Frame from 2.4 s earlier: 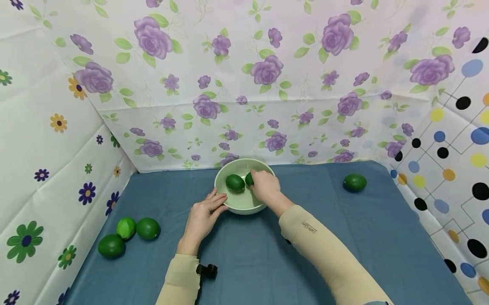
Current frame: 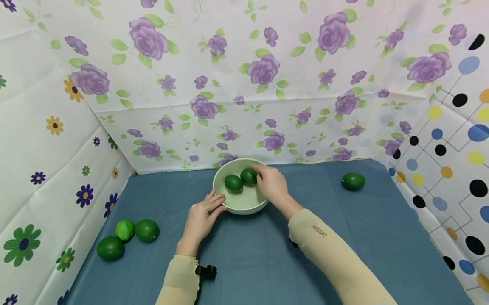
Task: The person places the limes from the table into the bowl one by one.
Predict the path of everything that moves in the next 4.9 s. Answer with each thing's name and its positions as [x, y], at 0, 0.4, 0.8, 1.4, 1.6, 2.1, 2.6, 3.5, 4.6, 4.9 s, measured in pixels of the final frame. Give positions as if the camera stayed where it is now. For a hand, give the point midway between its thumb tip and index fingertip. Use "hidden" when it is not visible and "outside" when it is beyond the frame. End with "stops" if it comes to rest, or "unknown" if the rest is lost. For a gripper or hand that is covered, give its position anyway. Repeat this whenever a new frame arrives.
right hand: [250, 169] [253, 169] [254, 171] [257, 171] [259, 170] [272, 165] [291, 165] [325, 167] [343, 176] [342, 176]

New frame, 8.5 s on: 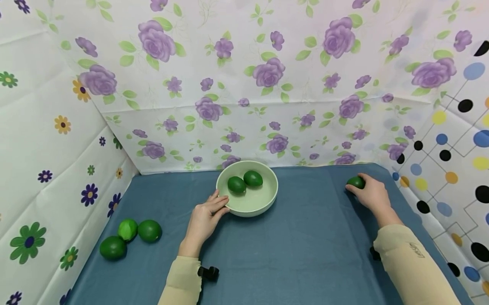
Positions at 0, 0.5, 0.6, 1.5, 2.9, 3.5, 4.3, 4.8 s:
dark green lime: [357, 184] [357, 184] [357, 184] [339, 182] [292, 179] [279, 180] [264, 190] [262, 193]
right hand: [347, 178] [347, 178] [348, 178] [328, 176] [283, 175] [270, 178] [254, 189] [253, 194]

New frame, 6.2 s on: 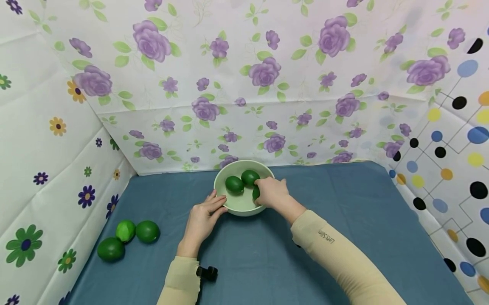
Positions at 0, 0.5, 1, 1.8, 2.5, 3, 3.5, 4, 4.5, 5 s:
right hand: [252, 192] [251, 191] [251, 189] [262, 198] stops

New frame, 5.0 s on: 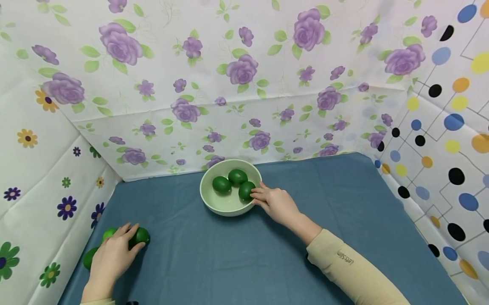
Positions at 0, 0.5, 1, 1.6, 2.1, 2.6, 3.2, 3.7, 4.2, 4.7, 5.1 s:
dark green lime: [138, 237] [139, 238] [138, 238] [138, 238] [137, 237] [140, 230] [165, 219] [183, 212] [190, 207] [199, 204] [206, 202]
left hand: [144, 232] [144, 231] [143, 232] [142, 232] [140, 231] [144, 226] [168, 216] [184, 209] [192, 205] [200, 201] [207, 200]

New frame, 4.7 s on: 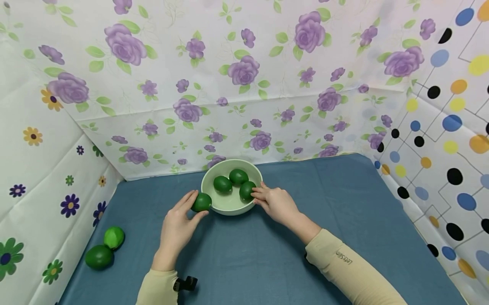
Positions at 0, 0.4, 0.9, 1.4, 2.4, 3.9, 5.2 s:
dark green lime: [201, 202] [207, 201] [213, 199] [219, 199] [223, 195] [229, 198] [230, 202]
left hand: [202, 200] [208, 199] [214, 197] [219, 196] [224, 194] [231, 195] [232, 196]

